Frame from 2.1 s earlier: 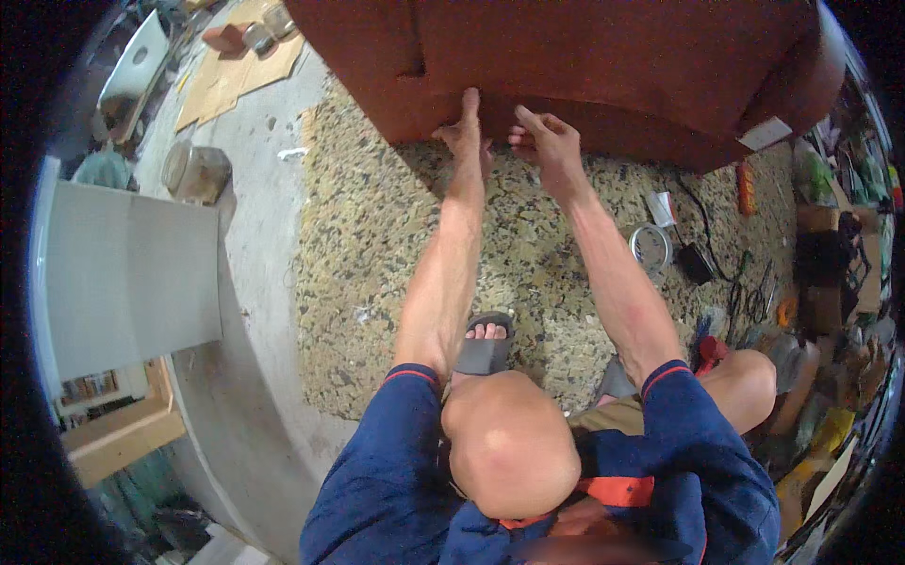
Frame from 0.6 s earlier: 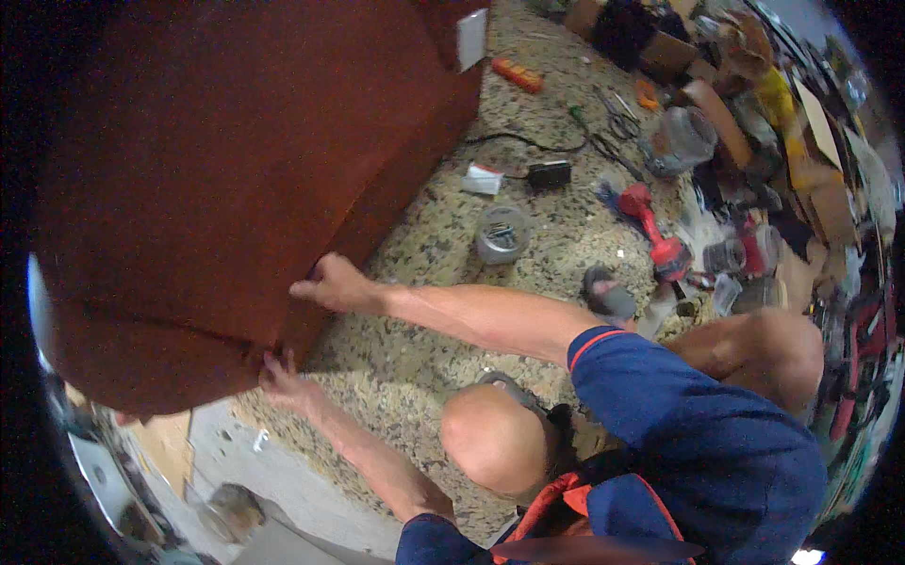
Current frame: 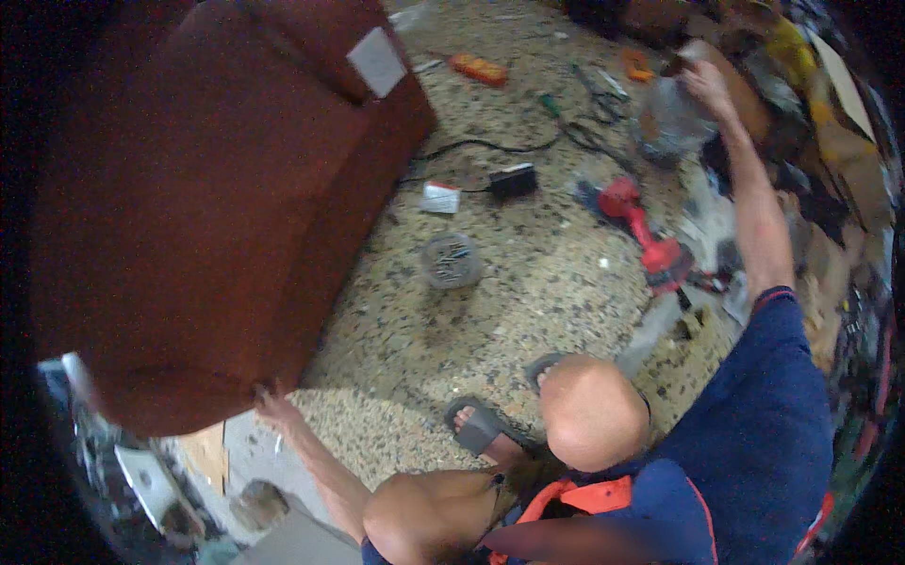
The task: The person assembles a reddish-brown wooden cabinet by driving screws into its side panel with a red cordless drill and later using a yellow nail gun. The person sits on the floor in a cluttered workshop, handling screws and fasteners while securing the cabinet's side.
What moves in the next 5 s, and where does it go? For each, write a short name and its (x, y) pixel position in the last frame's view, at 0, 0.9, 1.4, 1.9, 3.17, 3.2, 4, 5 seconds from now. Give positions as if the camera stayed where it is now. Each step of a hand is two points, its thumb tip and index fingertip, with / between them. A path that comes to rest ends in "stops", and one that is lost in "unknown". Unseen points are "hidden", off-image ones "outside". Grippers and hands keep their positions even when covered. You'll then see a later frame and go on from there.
red cordless drill: (642, 233) (642, 233) (642, 233) (642, 233) (596, 283) (580, 303) (469, 362) (469, 362)
clear plastic jar of screws: (451, 261) (451, 261) (451, 261) (451, 261) (451, 261) (451, 261) (451, 261) (470, 241)
left hand: (258, 386)/(259, 385) (254, 387)/(253, 384) (248, 387)/(251, 382) (251, 383)/(254, 379) (267, 370)/(271, 373) (267, 369)/(272, 373) (258, 377)/(265, 374) (265, 366)/(270, 367)
right hand: (680, 72)/(684, 71) (652, 118)/(646, 126) (569, 210)/(567, 203) (584, 230)/(587, 223) (617, 293)/(608, 267) (606, 314)/(593, 289) (524, 148)/(524, 142) (495, 221)/(487, 218)

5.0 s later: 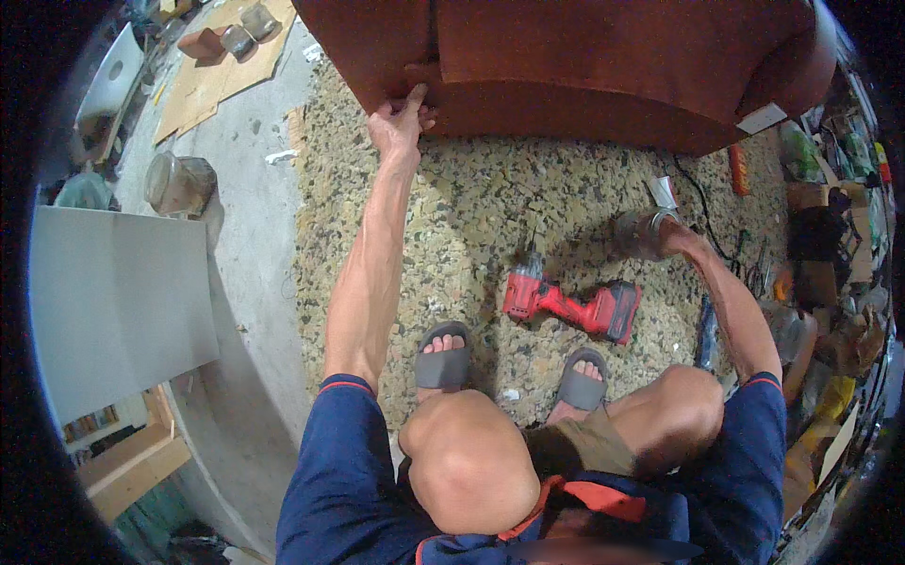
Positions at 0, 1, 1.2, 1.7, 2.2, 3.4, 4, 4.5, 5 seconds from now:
red cordless drill: (568, 304) (568, 304) (568, 304) (568, 304) (568, 304) (561, 300) (435, 217) (432, 187) (434, 184)
small metal screw: hidden hidden hidden hidden hidden (545, 218) (433, 102) (423, 88) (424, 92)
left hand: (420, 89)/(409, 95) (417, 91)/(406, 98) (419, 89)/(409, 98) (415, 89)/(410, 99) (412, 89)/(405, 97) (426, 90)/(417, 102) (421, 91)/(426, 86) stops
right hand: (663, 247)/(658, 238) (526, 212)/(532, 213) (532, 211)/(540, 215) (533, 223)/(537, 228) (534, 215)/(539, 222) (556, 316)/(560, 277) (430, 238)/(450, 190) (427, 203)/(448, 167) (423, 205)/(442, 172)

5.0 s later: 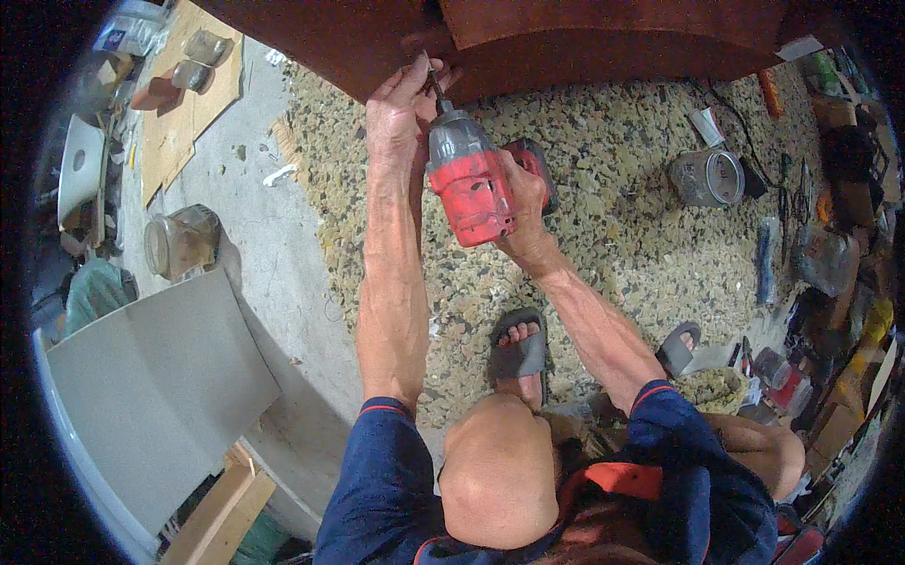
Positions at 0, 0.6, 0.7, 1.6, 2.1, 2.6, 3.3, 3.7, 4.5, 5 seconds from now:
red cordless drill: (478, 178) (479, 181) (478, 181) (476, 189) (475, 189) (503, 187) (501, 190) (501, 189) (483, 183) (475, 188)
right hand: (464, 198)/(478, 156) (462, 199)/(482, 163) (462, 201)/(484, 165) (469, 191)/(484, 169) (465, 186)/(479, 164) (496, 180)/(499, 174) (498, 181)/(482, 165) (502, 186)/(482, 168) (471, 190)/(486, 158) (461, 191)/(479, 169)

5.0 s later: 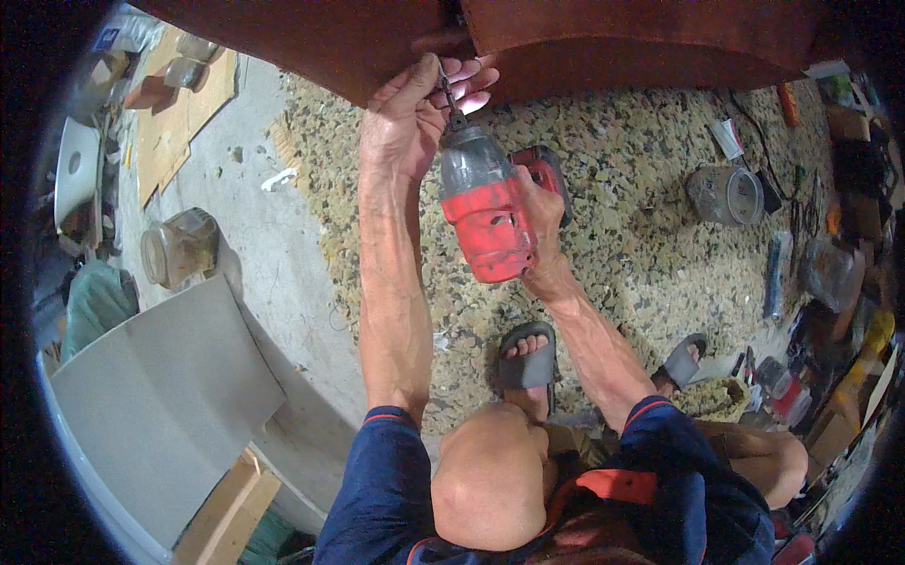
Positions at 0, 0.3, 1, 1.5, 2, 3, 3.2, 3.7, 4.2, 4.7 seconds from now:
red cordless drill: (491, 206) (491, 206) (487, 206) (487, 201) (492, 196) (493, 191) (493, 188) (490, 178) (501, 209) (648, 275)
left hand: (427, 57)/(457, 62) (426, 56)/(455, 61) (428, 58)/(448, 59) (416, 54)/(454, 58) (410, 52)/(432, 97) (408, 49)/(432, 54) (411, 41)/(438, 49) (409, 41)/(436, 50) (429, 64)/(466, 70) (708, 150)/(700, 123)
right hand: (475, 208)/(494, 184) (478, 209)/(498, 179) (478, 206)/(494, 169) (491, 192)/(499, 171) (488, 185)/(505, 160) (490, 180)/(505, 163) (487, 182)/(503, 162) (477, 179)/(498, 164) (501, 208)/(500, 184) (650, 261)/(640, 251)

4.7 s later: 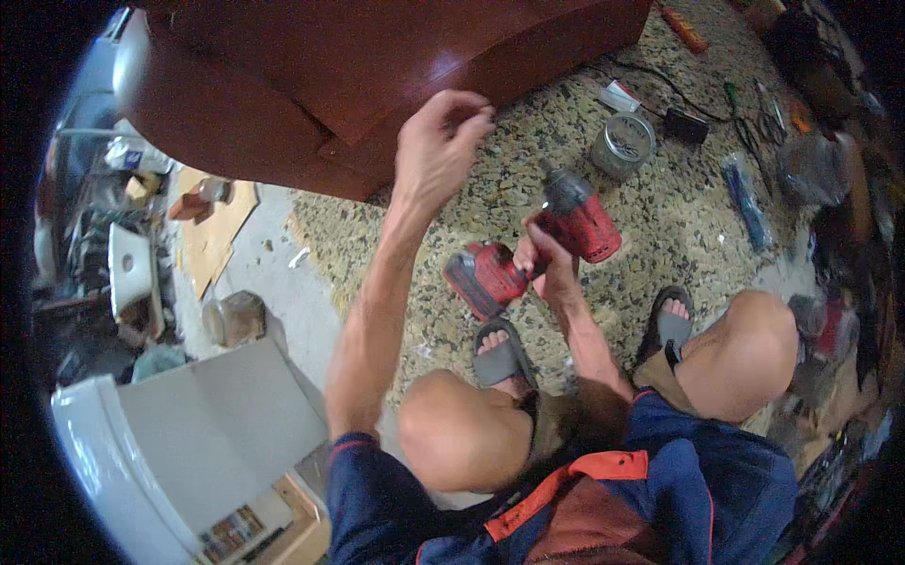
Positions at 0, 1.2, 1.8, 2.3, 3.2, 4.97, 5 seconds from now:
red cordless drill: (540, 240) (702, 221) (760, 254) (753, 182) (625, 136) (648, 123) (642, 123)
clear plastic jar of screws: (622, 145) (576, 156) (736, 193) (744, 190) stops
small metal screw: hidden hidden hidden (732, 97) (607, 74) (650, 57) (643, 56)
left hand: (481, 122)/(480, 108) (576, 161)/(576, 160) (732, 198)/(731, 195) (734, 99)/(726, 94) (608, 67)/(605, 69) (617, 60)/(615, 68) (614, 53)/(613, 62)
right hand: (533, 227)/(526, 224) (709, 208)/(693, 201) (773, 267)/(775, 246) (756, 172)/(745, 159) (623, 118)/(613, 117) (652, 107)/(642, 104) (643, 104)/(634, 102)

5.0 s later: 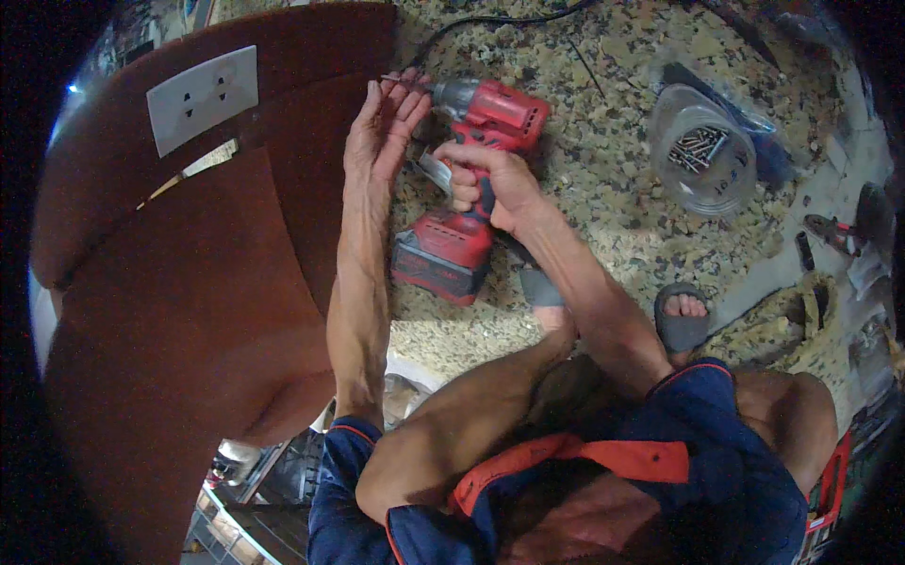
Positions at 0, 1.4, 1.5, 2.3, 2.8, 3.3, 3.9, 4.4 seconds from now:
red cordless drill: (475, 172) (461, 155) (461, 154) (462, 146) stops
right hand: (453, 146)/(444, 151) (431, 137)/(431, 144) (431, 137)/(432, 144) (434, 124)/(439, 136) (445, 126)/(445, 138) stops

